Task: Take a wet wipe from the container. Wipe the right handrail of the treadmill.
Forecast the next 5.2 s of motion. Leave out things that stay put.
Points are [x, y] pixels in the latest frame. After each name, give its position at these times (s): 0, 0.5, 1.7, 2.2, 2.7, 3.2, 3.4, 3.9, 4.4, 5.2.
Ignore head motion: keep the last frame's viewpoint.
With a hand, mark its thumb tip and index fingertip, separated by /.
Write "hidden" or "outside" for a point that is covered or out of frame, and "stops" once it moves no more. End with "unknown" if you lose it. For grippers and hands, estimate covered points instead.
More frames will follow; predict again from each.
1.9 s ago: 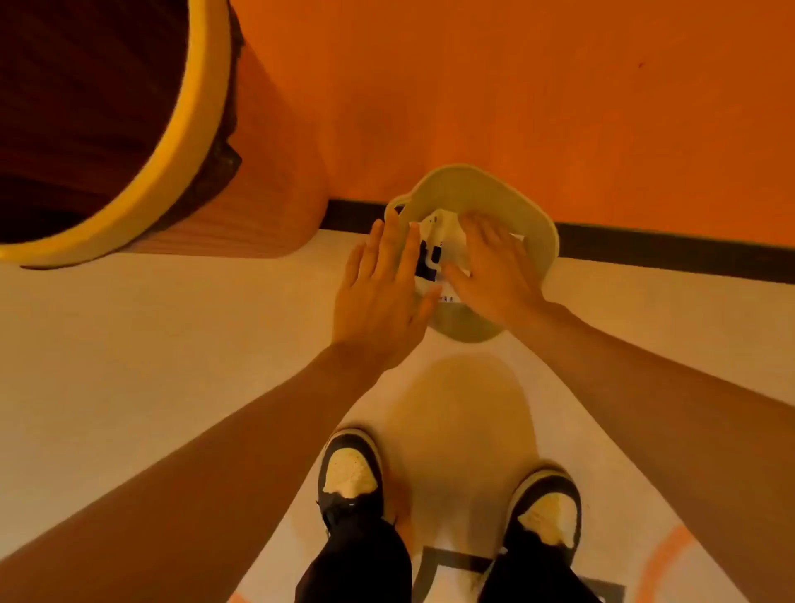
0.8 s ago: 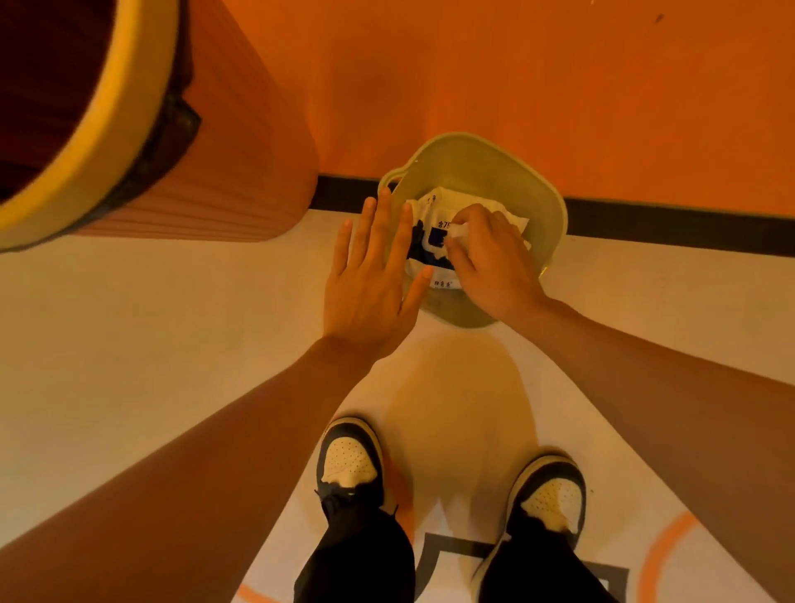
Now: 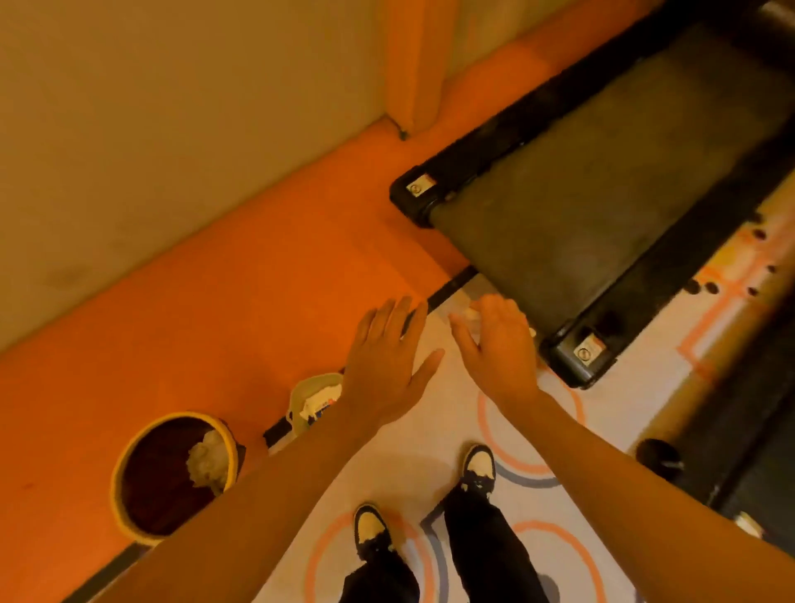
white wet wipe: [476, 324] outside outside outside outside outside outside outside outside outside
left hand: [438, 341]/[417, 313] outside outside outside outside outside outside outside outside outside
right hand: [454, 311]/[469, 320] outside outside outside outside outside outside outside outside outside

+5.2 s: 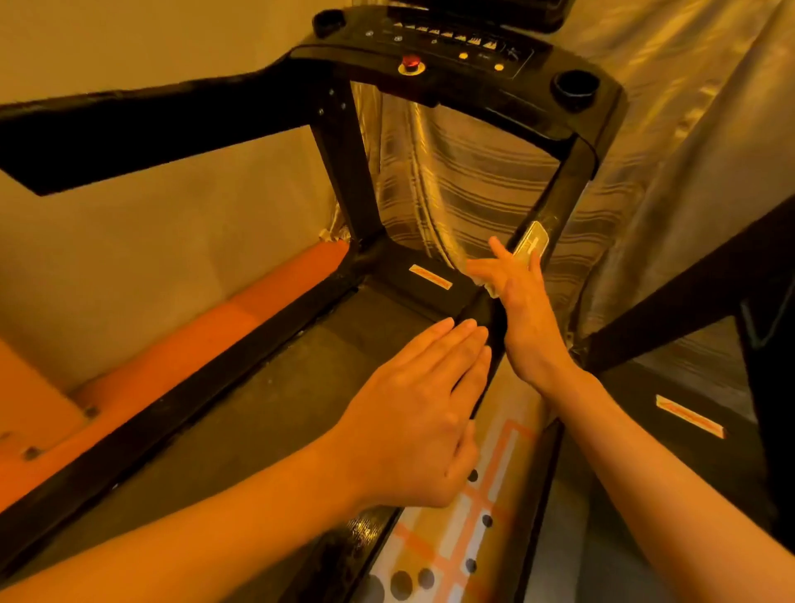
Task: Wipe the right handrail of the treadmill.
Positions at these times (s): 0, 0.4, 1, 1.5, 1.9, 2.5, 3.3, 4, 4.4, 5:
white wet wipe: [492, 286] [488, 282] [484, 311] [486, 282] [482, 294] [490, 277] [468, 307] [517, 265] [528, 290] [506, 295]
right hand: [485, 289]/[470, 262] [478, 285]/[471, 257] [480, 322]/[459, 294] [479, 283]/[467, 288] [468, 302]/[461, 289] [496, 282]/[476, 275] [483, 307]/[449, 298] [518, 277]/[528, 245] [555, 274]/[552, 253] [516, 299]/[509, 266]

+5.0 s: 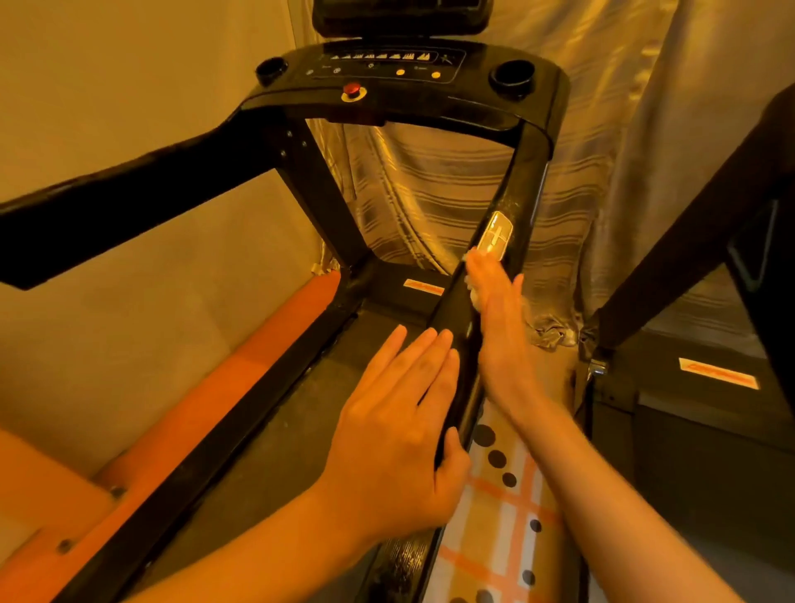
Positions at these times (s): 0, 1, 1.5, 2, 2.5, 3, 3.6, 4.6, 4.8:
white wet wipe: [475, 290] [436, 328] [454, 289] [466, 270] [458, 265] [475, 255] [506, 210] [462, 251] [475, 227]
left hand: [450, 422]/[452, 352] [453, 433]/[452, 355] [455, 430]/[451, 354] [468, 430]/[454, 357] [518, 359]/[483, 268] [526, 350]/[493, 264] [523, 350]/[488, 272] [520, 358]/[484, 268] [519, 358]/[480, 268]
right hand: [483, 292]/[474, 261] [436, 324]/[424, 329] [452, 301]/[430, 279] [471, 280]/[455, 252] [474, 279]/[457, 251] [488, 281]/[466, 257] [507, 230]/[514, 208] [472, 273]/[452, 258] [478, 229]/[469, 239]

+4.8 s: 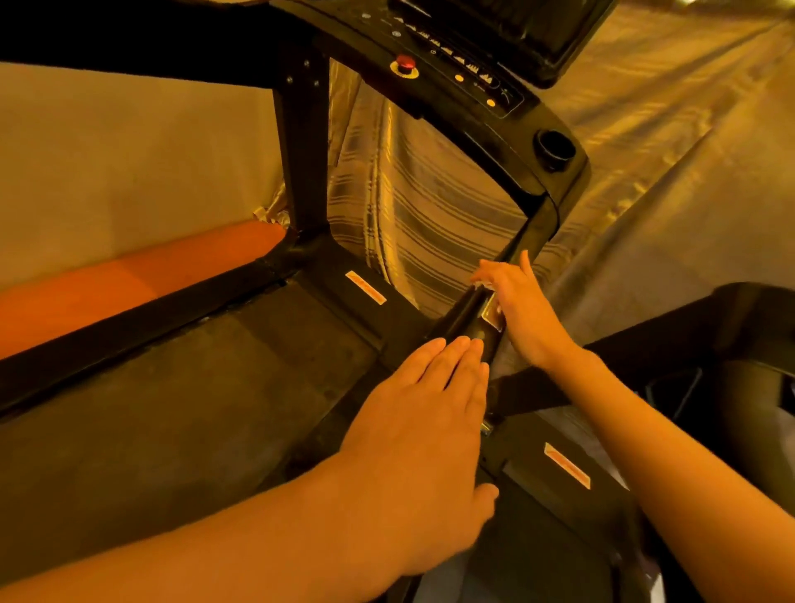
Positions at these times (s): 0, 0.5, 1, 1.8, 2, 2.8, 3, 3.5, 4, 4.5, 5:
white wet wipe: [483, 282] [475, 293] [474, 313] [498, 305] [498, 302] [514, 282] [512, 284] [527, 253] [517, 242] [499, 258] [502, 256]
left hand: [505, 467]/[499, 346] [509, 474]/[501, 345] [509, 486]/[480, 379] [513, 477]/[522, 347] [525, 481]/[524, 349] [574, 425]/[529, 324] [576, 380]/[543, 298] [564, 369]/[541, 293] [548, 371]/[532, 290] [519, 361]/[525, 294] [522, 357]/[526, 290]
right hand: [488, 287]/[469, 289] [481, 305]/[460, 291] [471, 349]/[469, 307] [499, 339]/[498, 301] [484, 341]/[503, 298] [504, 311]/[520, 279] [500, 312]/[520, 278] [527, 270]/[532, 252] [525, 251]/[517, 241] [503, 273]/[492, 256] [499, 282]/[477, 280]

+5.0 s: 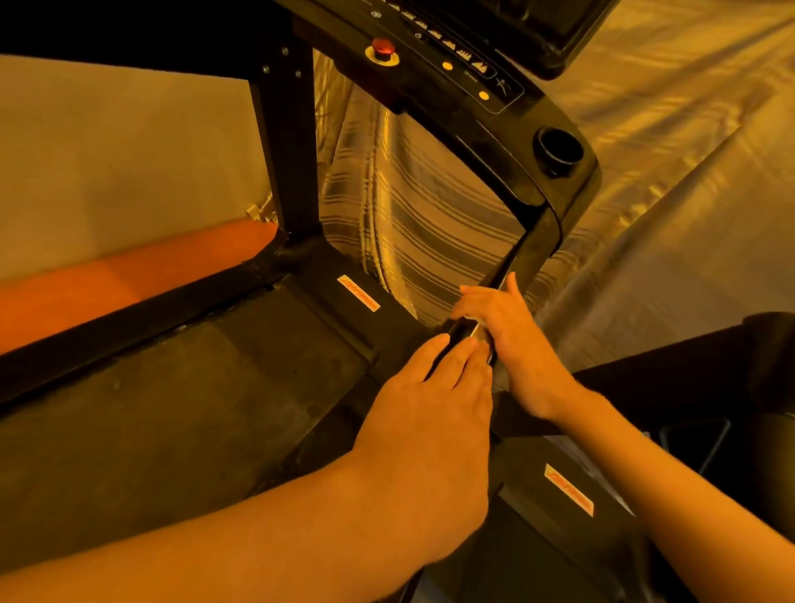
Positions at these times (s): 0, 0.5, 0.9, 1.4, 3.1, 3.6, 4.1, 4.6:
white wet wipe: [484, 286] [487, 283] [490, 280] [505, 259] [511, 267] hidden hidden hidden
left hand: [496, 439]/[506, 344] [500, 440]/[513, 347] [490, 443]/[513, 348] [492, 443]/[519, 348] [505, 421]/[480, 365] [525, 428]/[519, 337] [514, 441]/[505, 333] [510, 442]/[502, 333]
right hand: [477, 324]/[451, 317] [496, 280]/[482, 286] [497, 288]/[471, 279] [512, 282]/[507, 254] [514, 279]/[508, 258] [494, 289]/[475, 281] [464, 314]/[449, 321] [478, 293]/[456, 305]

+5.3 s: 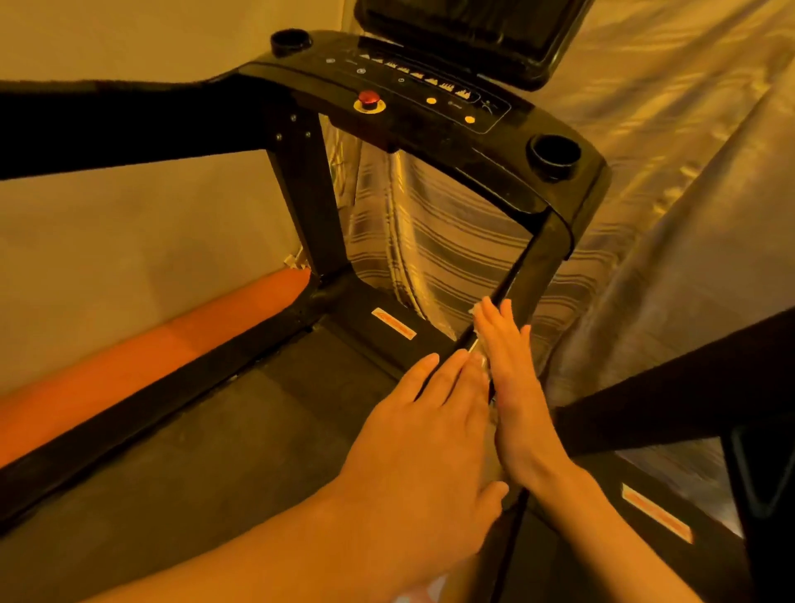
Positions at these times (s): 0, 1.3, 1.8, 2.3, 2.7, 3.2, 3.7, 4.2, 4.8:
white wet wipe: [477, 316] [546, 262] [539, 260] [531, 274] [540, 265] [532, 281] [527, 283] [525, 245] [496, 278]
left hand: [518, 469]/[500, 355] [556, 372]/[542, 301] [548, 370]/[535, 301] [553, 365]/[531, 300] [558, 363]/[535, 301] [554, 360]/[533, 299] [523, 366]/[534, 296] [523, 354]/[531, 291] [531, 362]/[526, 291]
right hand: [478, 368]/[477, 313] [548, 284]/[545, 263] [536, 277]/[535, 256] [516, 301]/[530, 271] [533, 278]/[543, 256] [520, 304]/[531, 274] [523, 320]/[528, 277] [527, 258]/[519, 244] [509, 293]/[483, 285]

